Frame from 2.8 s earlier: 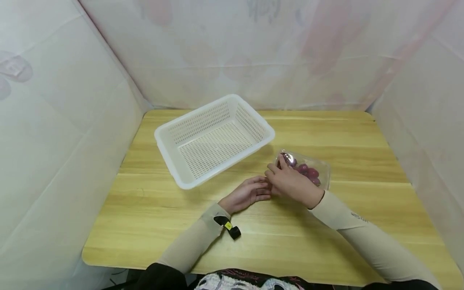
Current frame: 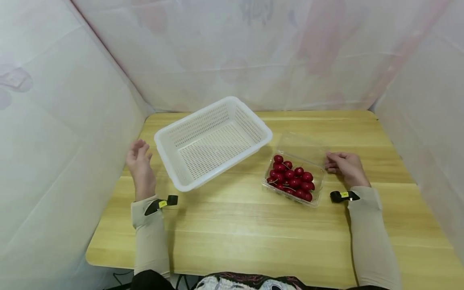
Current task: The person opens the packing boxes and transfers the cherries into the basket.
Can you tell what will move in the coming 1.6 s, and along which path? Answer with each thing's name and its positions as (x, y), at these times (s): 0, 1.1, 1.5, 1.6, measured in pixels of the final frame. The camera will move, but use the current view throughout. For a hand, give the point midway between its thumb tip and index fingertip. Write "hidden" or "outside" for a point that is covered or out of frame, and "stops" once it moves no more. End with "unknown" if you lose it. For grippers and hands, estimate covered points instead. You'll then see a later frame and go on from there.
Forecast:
white plastic basket: (213, 143) (221, 153) (221, 153) hidden
left hand: (145, 144) (172, 157) (171, 157) unknown
right hand: (331, 155) (335, 152) (311, 155) unknown

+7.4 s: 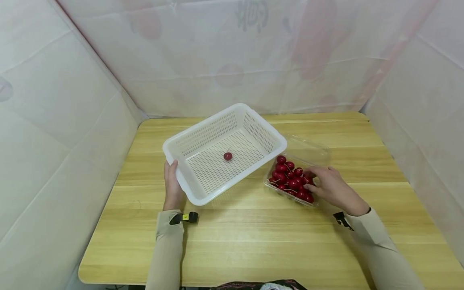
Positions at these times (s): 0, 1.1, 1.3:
red cherry: (308, 175) (318, 144) (298, 132)
right hand: (309, 182) (312, 147) (295, 135)

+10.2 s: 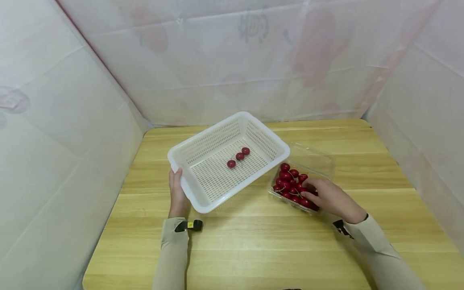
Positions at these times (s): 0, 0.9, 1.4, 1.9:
red cherry: (310, 188) (318, 177) (315, 154) hidden
right hand: (307, 194) (318, 179) (313, 155) unknown

